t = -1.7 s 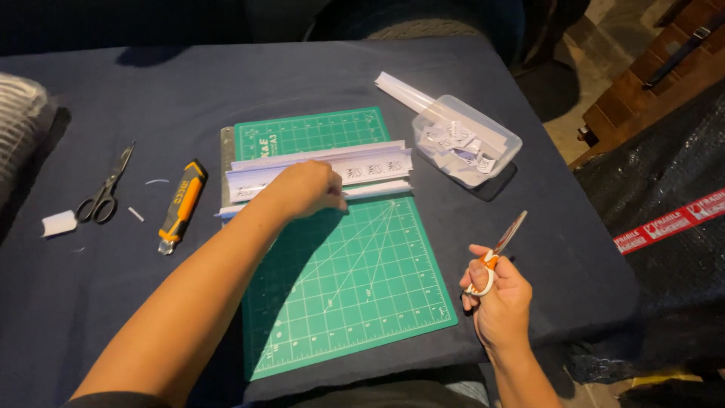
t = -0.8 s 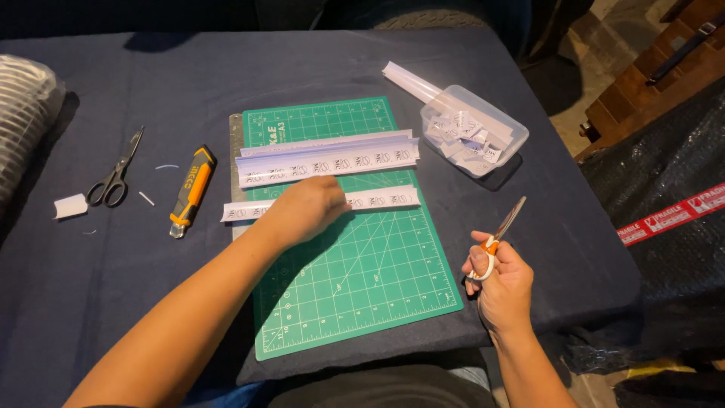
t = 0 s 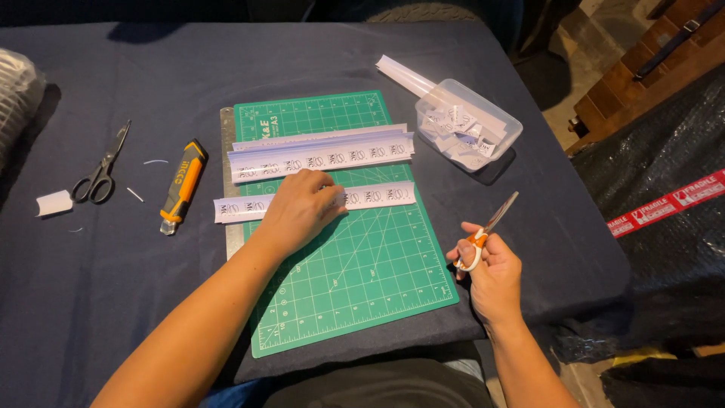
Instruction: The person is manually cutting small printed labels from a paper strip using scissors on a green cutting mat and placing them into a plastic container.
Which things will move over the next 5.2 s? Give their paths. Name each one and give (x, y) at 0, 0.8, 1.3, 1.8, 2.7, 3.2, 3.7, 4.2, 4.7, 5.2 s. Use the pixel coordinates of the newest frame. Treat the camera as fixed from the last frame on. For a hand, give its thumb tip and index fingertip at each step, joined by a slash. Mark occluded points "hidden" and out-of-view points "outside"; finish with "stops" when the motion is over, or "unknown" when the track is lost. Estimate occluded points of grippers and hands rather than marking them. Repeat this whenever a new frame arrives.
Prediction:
orange and white scissors: (483, 235) (440, 178) (429, 181) (433, 181) (431, 181) (431, 182) (431, 193) (441, 206) (394, 261) (388, 263)
printed paper label strip: (316, 202) (317, 203) (315, 206) (315, 205) (315, 205) (315, 203) (320, 225) (313, 227) (301, 225) (308, 228)
left hand: (338, 208)/(334, 197) (339, 213)/(335, 216) (344, 215)/(343, 211) (348, 221)/(346, 202) (235, 220)/(218, 202) (213, 215)/(215, 214) (273, 218)/(259, 200) (370, 213)/(360, 218) (357, 206)/(350, 218) (362, 216)/(374, 224)
right hand: (462, 240)/(463, 226) (422, 191)/(429, 180) (415, 195)/(420, 184) (417, 196)/(420, 186) (414, 196)/(417, 185) (411, 200)/(419, 184) (409, 211)/(420, 188) (418, 219)/(421, 210) (376, 282)/(375, 265) (372, 282)/(371, 260)

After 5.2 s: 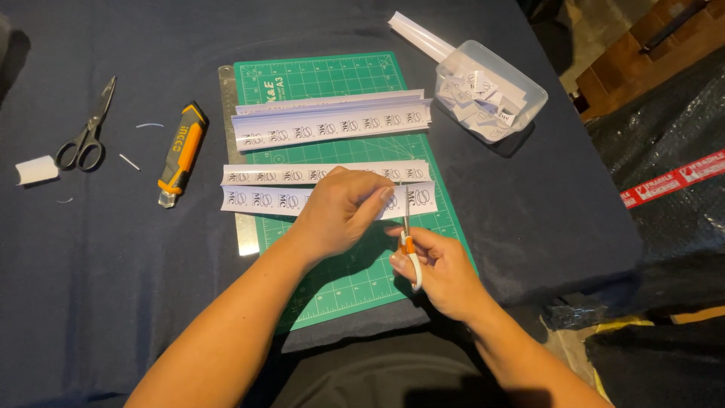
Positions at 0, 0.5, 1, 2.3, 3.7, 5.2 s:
left hand: (386, 188)/(398, 197) (385, 191)/(399, 199) (385, 191)/(398, 201) (386, 192)/(399, 202) (389, 201)/(381, 213) (391, 198)/(384, 215)
right hand: (392, 257)/(388, 235) (389, 262)/(388, 237) (387, 262)/(388, 239) (387, 262)/(388, 243) stops

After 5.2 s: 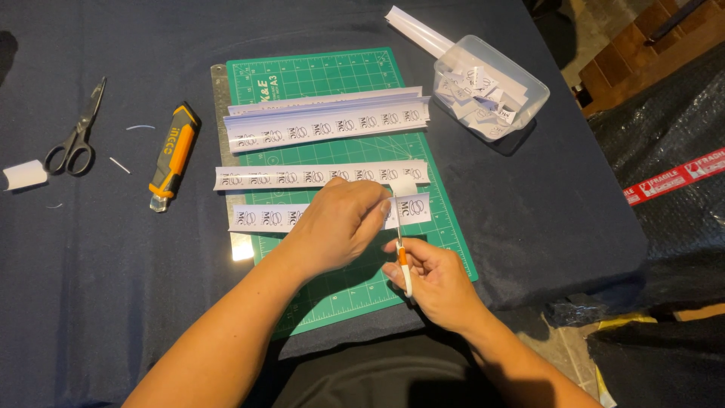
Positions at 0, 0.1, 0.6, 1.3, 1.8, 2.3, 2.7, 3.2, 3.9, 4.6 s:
orange and white scissors: (400, 246) (400, 246) (400, 245) (436, 205) (422, 254) (402, 246) (402, 247) (401, 246) (401, 244) (450, 197)
printed paper label strip: (330, 216) (330, 216) (326, 217) (327, 221) (343, 210) (349, 215) (350, 216) (350, 216) (341, 215) (350, 209)
left hand: (388, 201)/(381, 218) (386, 201)/(382, 220) (384, 201)/(381, 219) (392, 212)/(379, 221) (377, 196)/(378, 204) (385, 202)/(394, 205) (384, 200)/(393, 204) (385, 201)/(395, 201) (382, 199)/(394, 200) (383, 202)/(379, 202)
right hand: (385, 270)/(386, 250) (386, 270)/(386, 250) (384, 268)/(384, 252) (407, 217)/(418, 197) (405, 268)/(401, 248) (386, 267)/(384, 246) (385, 266)/(383, 247) (384, 266)/(384, 247) (384, 265)/(385, 251) (419, 207)/(430, 188)

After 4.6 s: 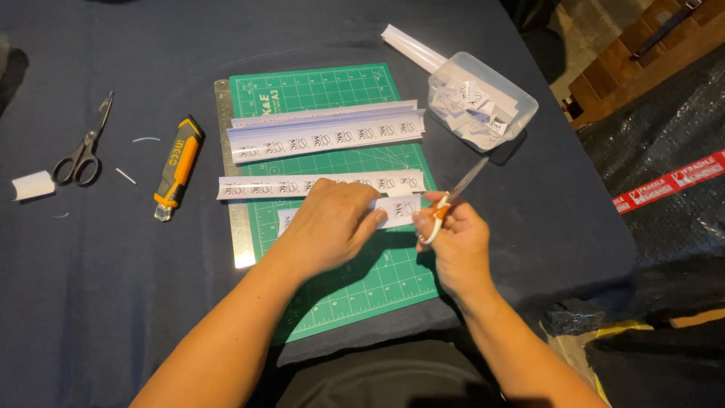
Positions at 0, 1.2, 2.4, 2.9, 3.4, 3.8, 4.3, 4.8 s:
orange and white scissors: (445, 205) (397, 253) (395, 251) (395, 251) (430, 213) (438, 228) (397, 252) (398, 253)
printed paper label strip: (349, 216) (358, 219) (358, 220) (345, 222) (368, 222) (373, 212) (377, 218) (378, 217)
left hand: (381, 210)/(377, 210) (380, 205)/(389, 211) (379, 207)/(386, 214) (378, 204)/(384, 214) (387, 212)/(386, 221) (374, 207)/(375, 213) (381, 209)/(389, 212) (381, 210)/(391, 209)
right hand: (415, 214)/(426, 197) (381, 273)/(378, 253) (377, 272)/(379, 259) (378, 271)/(380, 262) (400, 227)/(409, 206) (422, 242)/(414, 232) (382, 271)/(379, 251) (381, 271)/(378, 251)

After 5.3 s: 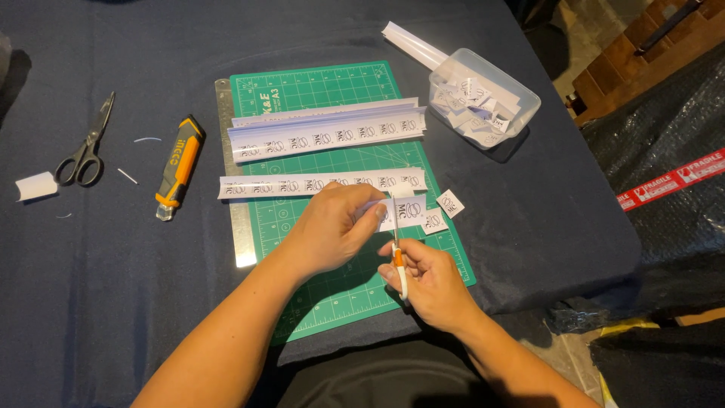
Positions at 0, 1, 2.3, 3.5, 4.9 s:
left hand: (382, 206)/(392, 206) (382, 206)/(392, 204) (373, 211)/(381, 212) (379, 217)/(389, 217) (383, 220)/(383, 227)

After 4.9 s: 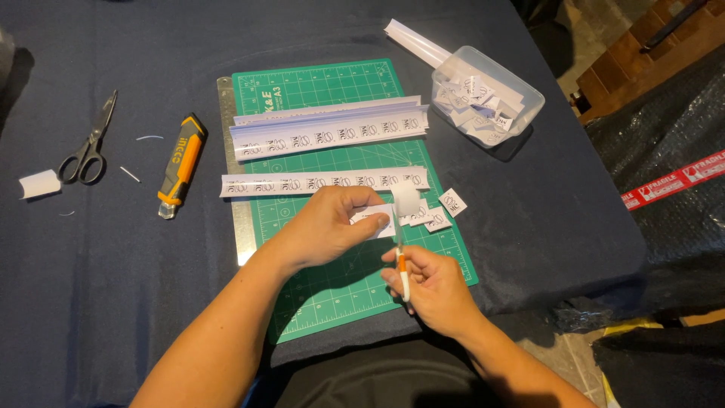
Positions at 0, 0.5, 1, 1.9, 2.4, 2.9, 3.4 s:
orange and white scissors: (400, 254) (454, 199) (408, 246) (400, 241) stops
printed paper label strip: (370, 222) (394, 207) (393, 203) (395, 205) (394, 205) (394, 206) (377, 209)
right hand: (385, 275)/(382, 263) (423, 208)/(435, 188) (391, 267)/(388, 242) (384, 261)/(382, 240) (382, 261)/(383, 244) (381, 260)/(385, 248) (382, 263)/(385, 258)

